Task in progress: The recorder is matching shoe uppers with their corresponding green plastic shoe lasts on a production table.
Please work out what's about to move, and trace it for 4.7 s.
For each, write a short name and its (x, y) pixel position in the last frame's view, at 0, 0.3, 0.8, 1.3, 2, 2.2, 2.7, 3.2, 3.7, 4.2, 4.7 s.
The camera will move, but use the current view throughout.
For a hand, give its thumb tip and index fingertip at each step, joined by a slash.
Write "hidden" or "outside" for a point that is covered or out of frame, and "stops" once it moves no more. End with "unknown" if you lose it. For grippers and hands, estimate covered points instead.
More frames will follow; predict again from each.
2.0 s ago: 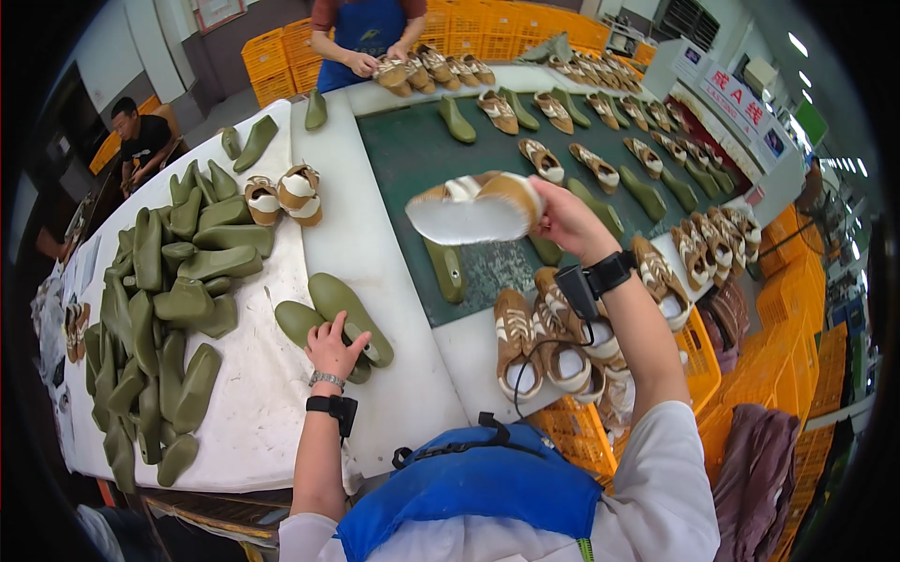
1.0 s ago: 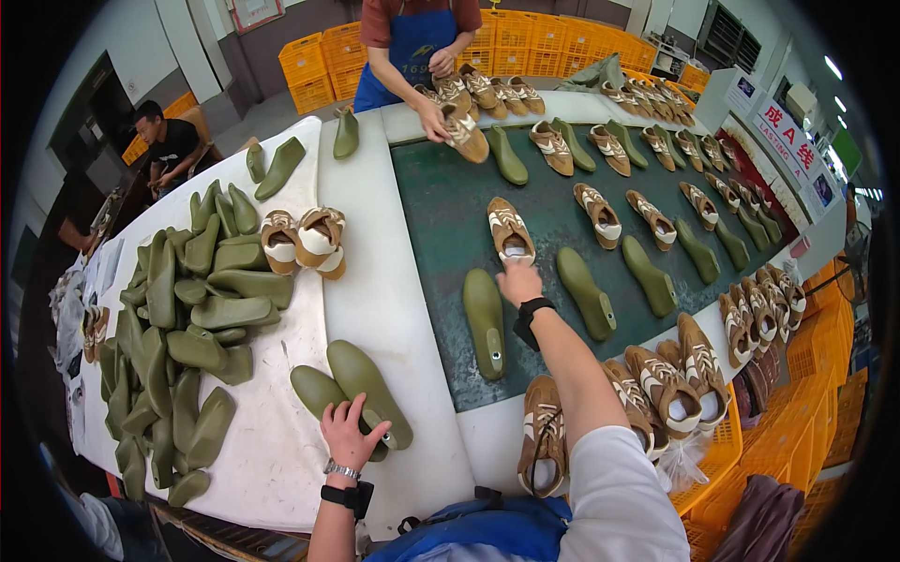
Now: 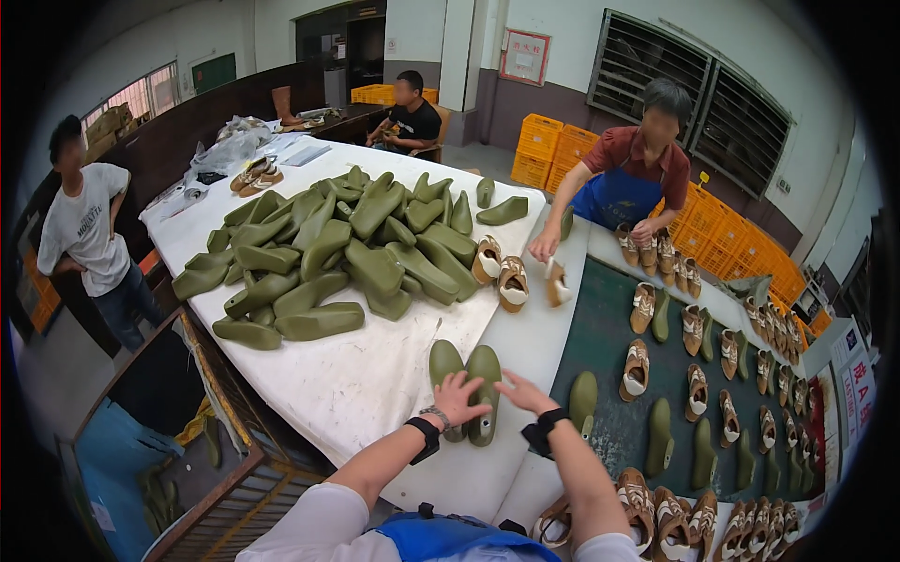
green plastic shoe last: (482, 393) (485, 396) (512, 404) (513, 397) stops
green plastic shoe last: (447, 382) (450, 387) (479, 401) stops
green plastic shoe last: (321, 322) (321, 322) (321, 322) (324, 322) (382, 375) (398, 382) (405, 395) (453, 383) (445, 381) stops
green plastic shoe last: (373, 268) (373, 268) (373, 268) (373, 268) (373, 268) (373, 268) (373, 268) (373, 268) (370, 265) (360, 262) (453, 307)
left hand: (488, 410)/(478, 379) (469, 411)/(450, 379) (474, 429)/(471, 388) (305, 334)/(302, 314) (364, 382)/(375, 361) (379, 387)/(392, 364) (406, 409)/(423, 402) (448, 401)/(469, 395) (372, 306)/(370, 285) (395, 279)/(364, 262) (438, 310)/(456, 311)
right hand: (495, 387)/(504, 372) (463, 407)/(476, 400) (475, 418)/(498, 411) (477, 421)/(501, 414) (473, 420)/(497, 414) (478, 420)/(501, 415) (466, 415)/(490, 410) (472, 415)/(501, 409) (473, 418)/(496, 399) stops

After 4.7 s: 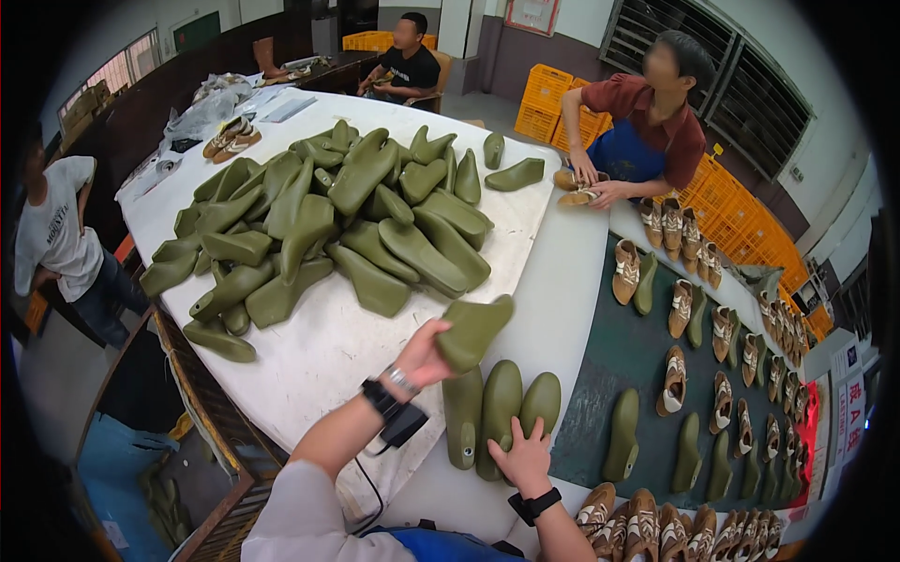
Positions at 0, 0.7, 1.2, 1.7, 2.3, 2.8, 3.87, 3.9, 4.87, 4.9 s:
green plastic shoe last: (499, 416) (499, 416) (499, 416) (499, 416) (499, 416) (499, 416) (499, 416) (499, 416) (508, 395) (508, 395)
green plastic shoe last: (463, 416) (463, 416) (463, 416) (463, 416) (463, 416) (463, 416) (463, 416) (463, 416) (474, 401) (475, 401)
green plastic shoe last: (474, 330) (555, 195) stops
green plastic shoe last: (368, 281) (362, 280) (461, 310) (539, 290) (521, 291) stops
green plastic shoe last: (419, 257) (419, 257) (419, 257) (419, 257) (427, 273) (417, 325) (382, 361) (384, 368) (444, 376) (444, 375)
left hand: (449, 325)/(472, 321) (372, 273)/(338, 277) (474, 317)/(468, 322) (525, 287)/(524, 282) (395, 272)/(408, 249) (398, 341)/(403, 301) (359, 367)/(343, 363) (363, 386)/(348, 384) (449, 415)/(429, 377) (450, 416)/(431, 377)
right hand: (492, 445)/(517, 419) (487, 448)/(512, 421) (490, 444)/(515, 417) (486, 446)/(512, 419) (482, 442)/(506, 416) (487, 438)/(511, 412) (477, 432)/(501, 408) (475, 433)/(499, 409) (494, 413)/(518, 396) (494, 410)/(517, 394)

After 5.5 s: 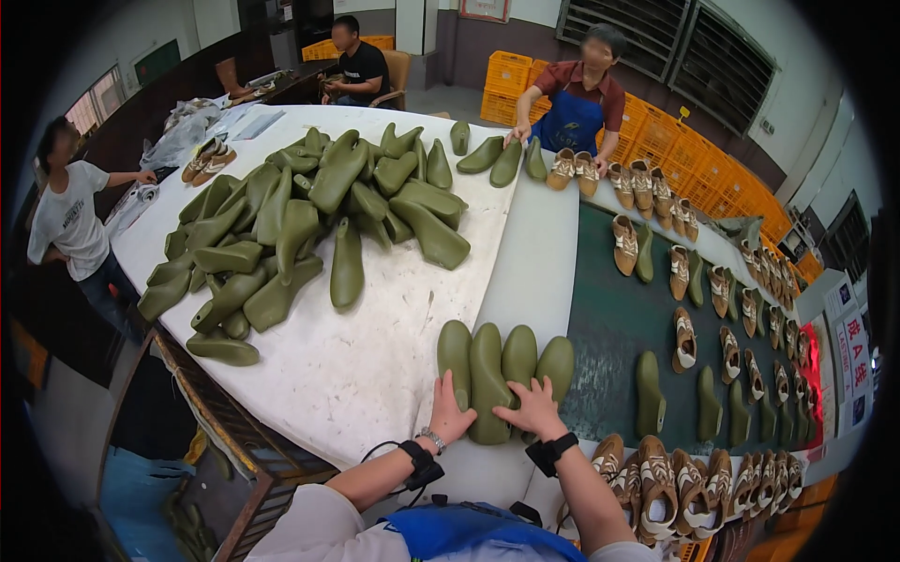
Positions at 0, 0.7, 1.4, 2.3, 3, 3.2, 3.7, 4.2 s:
left hand: (470, 410)/(445, 371) (475, 410)/(445, 373) (472, 412)/(444, 374) (472, 409)/(444, 373) (475, 402)/(446, 366) (477, 401)/(445, 365) (409, 336)/(398, 317) (365, 288)/(331, 269)

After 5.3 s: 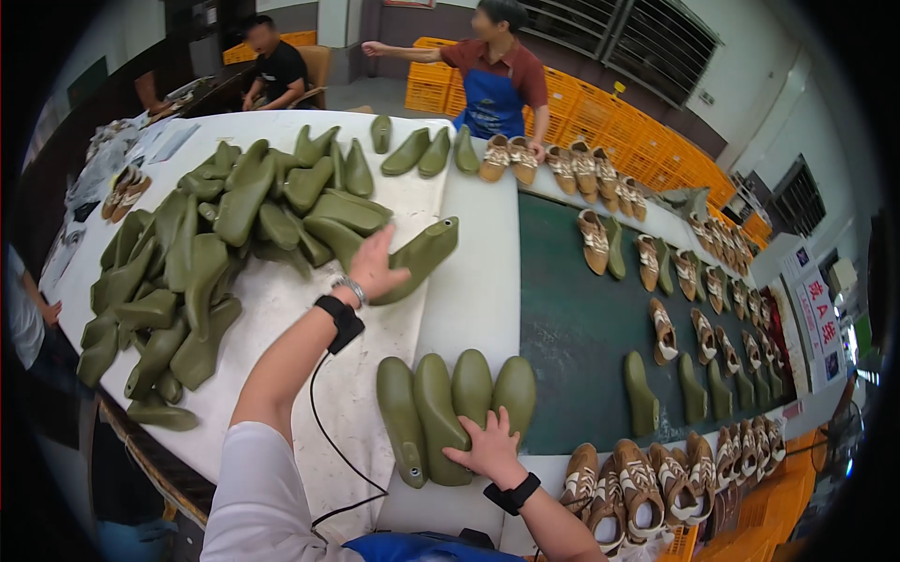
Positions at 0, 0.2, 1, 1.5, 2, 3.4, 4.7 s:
green plastic shoe last: (513, 400) (513, 400) (513, 400) (513, 400) (513, 400) (508, 401) (504, 428)
green plastic shoe last: (419, 259) (475, 254) stops
green plastic shoe last: hidden hidden (263, 252) (285, 325) (383, 218) (435, 227) hidden
green plastic shoe last: hidden hidden (248, 219) (248, 219) (248, 219) (344, 418) (353, 473)
left hand: (404, 272)/(389, 226) (365, 251)/(354, 218) (272, 296)/(241, 266) (289, 337)/(296, 341) (309, 243)/(292, 229) (367, 442)/(344, 408) (438, 494)/(413, 454)
right hand: (445, 454)/(463, 419) (448, 454)/(466, 420) (450, 455)/(466, 422) (449, 454)/(466, 421) (446, 450)/(462, 416) (448, 442)/(465, 407) (468, 435)/(484, 408)

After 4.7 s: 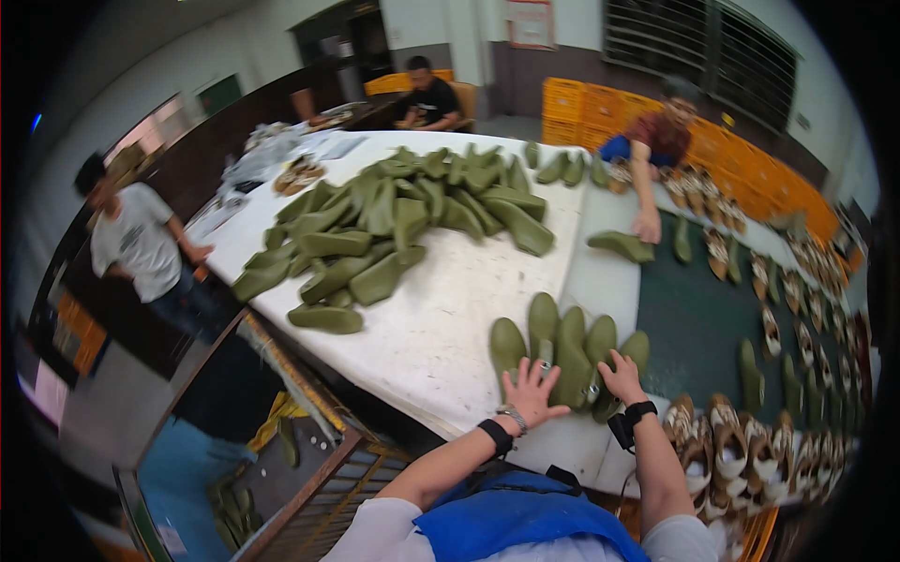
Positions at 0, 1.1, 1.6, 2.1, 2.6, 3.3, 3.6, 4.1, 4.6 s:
green plastic shoe last: (627, 365) (690, 336) (713, 337) stops
tan and white shoe upper: (678, 426) (678, 426) (678, 426) (673, 433) (671, 282) (684, 291) stops
tan and white shoe upper: (727, 438) (727, 438) (727, 438) (730, 434) (757, 326) (747, 322) stops
left hand: (565, 411)/(555, 368) (522, 379)/(509, 366) (524, 374)/(512, 361) (645, 487)/(655, 473) (676, 321)/(668, 317) (667, 270)/(675, 249) (683, 158)/(678, 110) (662, 115)/(632, 25) (622, 59)/outside
right hand: (599, 365)/(613, 350) (687, 356)/(696, 334) (744, 325)/(741, 316) (725, 477)/(727, 467) (760, 336)/(763, 328) (759, 303)/(760, 292) (873, 251)/(871, 231) unknown

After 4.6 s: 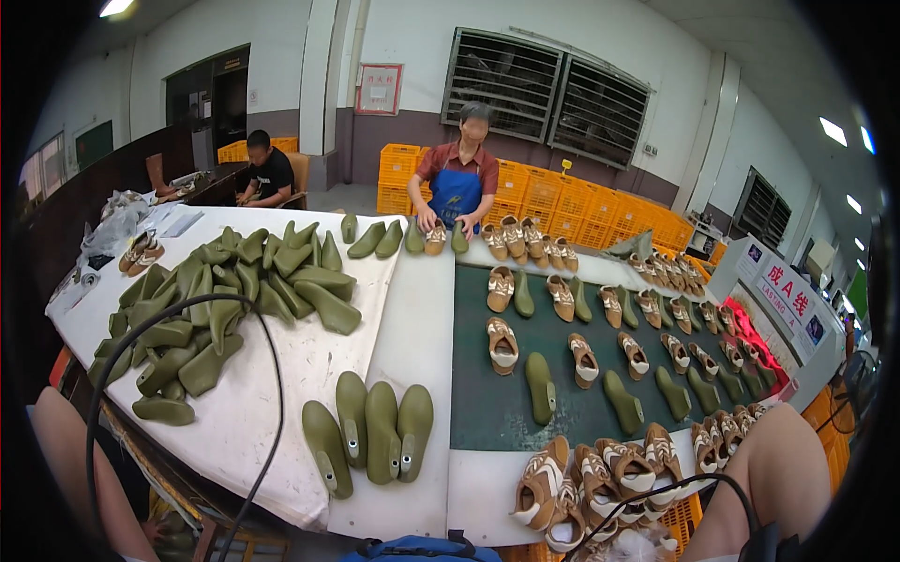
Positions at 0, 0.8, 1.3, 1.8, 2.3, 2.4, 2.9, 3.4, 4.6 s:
green plastic shoe last: (412, 431) (412, 431) (412, 431) (413, 417) (420, 417) (417, 416) (466, 379) (475, 390) (477, 391)
tan and white shoe upper: (541, 483) (541, 483) (541, 483) (541, 483) (541, 483) (541, 483) (541, 483) (541, 483) (455, 458)
left hand: (120, 260)/(115, 66) (283, 422)/(275, 354) (373, 448)/(359, 418) (368, 445)/(358, 422) (365, 443)/(361, 420) (359, 441)/(355, 418) (356, 446)/(354, 423) (355, 445)/(353, 423) (396, 403)/(399, 405)
right hand: (825, 228)/(816, 165) (496, 357)/(487, 337) (395, 448)/(412, 424) (399, 439)/(404, 430) (410, 447)/(413, 429) (411, 447)/(411, 429) (465, 401)/(466, 390) (470, 416)/(471, 405) (534, 456)/(499, 453)

